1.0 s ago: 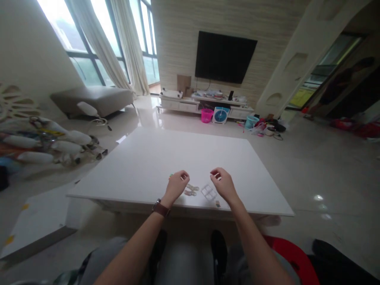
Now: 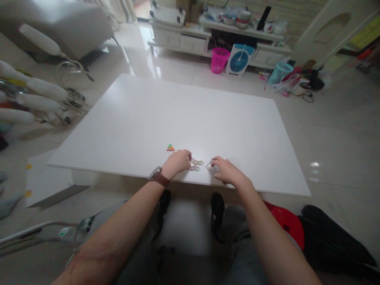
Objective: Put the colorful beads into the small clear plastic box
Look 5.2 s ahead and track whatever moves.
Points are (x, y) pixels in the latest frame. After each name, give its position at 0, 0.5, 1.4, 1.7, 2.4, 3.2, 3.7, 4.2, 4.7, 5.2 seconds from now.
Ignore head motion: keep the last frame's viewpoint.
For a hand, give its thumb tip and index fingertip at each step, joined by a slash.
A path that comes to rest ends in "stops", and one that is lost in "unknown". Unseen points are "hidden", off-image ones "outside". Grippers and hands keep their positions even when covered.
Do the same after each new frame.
left hand: (187, 163)/(189, 162) (188, 166)/(188, 165) (190, 166)/(191, 166) (191, 167)/(191, 166) (192, 166)/(191, 167) (205, 152)/(205, 152) (203, 149)/(203, 149) (204, 152)/(205, 151) (204, 152)/(204, 150) (205, 154)/(206, 153)
right hand: (218, 174)/(211, 169) (217, 176)/(212, 170) (207, 175)/(202, 168) (209, 173)/(205, 167) (211, 170)/(208, 166) (204, 151)/(205, 153) (203, 152)/(203, 151) (202, 150)/(204, 151) (202, 150)/(205, 149) (204, 153)/(205, 150)

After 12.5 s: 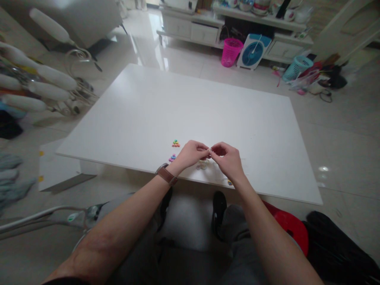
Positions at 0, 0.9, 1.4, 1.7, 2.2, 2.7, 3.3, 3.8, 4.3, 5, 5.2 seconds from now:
small tan rubber band: (210, 150) (210, 152) (211, 152) (220, 157) (224, 166) (224, 166) (223, 166) (224, 164) (224, 166) hidden hidden
left hand: (211, 153)/(212, 154) (214, 153)/(211, 154) (214, 155)/(211, 157) (210, 159)/(210, 155) (207, 156)/(208, 153) (209, 157)/(210, 156) (210, 154)/(211, 154) (208, 155)/(210, 155) (208, 155)/(210, 155) (194, 161)/(197, 162) (193, 164)/(196, 164)
right hand: (209, 151)/(211, 152) (209, 152)/(209, 151) (210, 153)/(210, 152) (220, 156)/(219, 156) (224, 165)/(222, 166) (224, 166)/(223, 168) (221, 167)/(221, 171) (225, 164)/(225, 165) (226, 165)/(226, 166) (224, 168)/(222, 168) (223, 169)/(221, 169)

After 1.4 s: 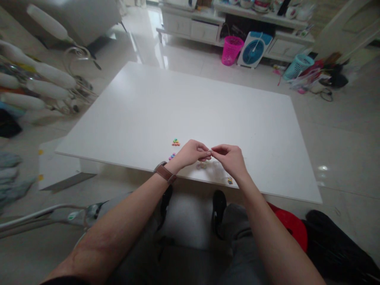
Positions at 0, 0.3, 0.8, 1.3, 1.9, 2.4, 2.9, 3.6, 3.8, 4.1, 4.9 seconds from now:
small tan rubber band: (211, 151) (220, 156) (224, 165) (224, 165) (223, 164) (224, 163) (224, 165) hidden hidden hidden hidden
left hand: (215, 154)/(211, 155) (210, 158)/(210, 154) (207, 155)/(208, 152) (209, 156)/(210, 155) (210, 153)/(211, 153) (208, 153)/(210, 154) (208, 153)/(210, 154) (194, 160)/(197, 161) (193, 163)/(196, 163) (198, 165)/(200, 166) (204, 166)/(205, 168)
right hand: (210, 152)/(210, 151) (220, 155)/(219, 155) (224, 164)/(222, 165) (224, 165)/(223, 167) (221, 166)/(222, 170) (225, 163)/(225, 164) (226, 164)/(226, 165) (225, 167)/(222, 167) (223, 168)/(221, 168) stops

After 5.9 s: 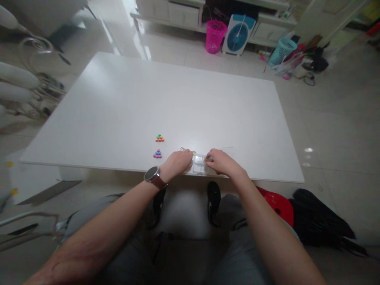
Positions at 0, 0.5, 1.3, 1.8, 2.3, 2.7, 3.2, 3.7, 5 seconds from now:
small tan rubber band: hidden (196, 155) (198, 151) (200, 149) (200, 149) (200, 148) (201, 149) (206, 157) (205, 160)
left hand: (190, 161)/(190, 159) (193, 158)/(195, 159) (197, 152)/(198, 150) (198, 153)/(201, 151) (202, 151)/(199, 150) (203, 149)/(196, 148) (202, 151)/(197, 150) (198, 152)/(197, 149) (196, 149)/(197, 148)
right hand: (208, 162)/(206, 162) (207, 160)/(207, 161) (197, 152)/(200, 151) (199, 152)/(199, 150) (199, 149)/(199, 149) (200, 147)/(200, 148) (201, 150)/(200, 149) (209, 158)/(205, 158) (209, 163)/(206, 163)

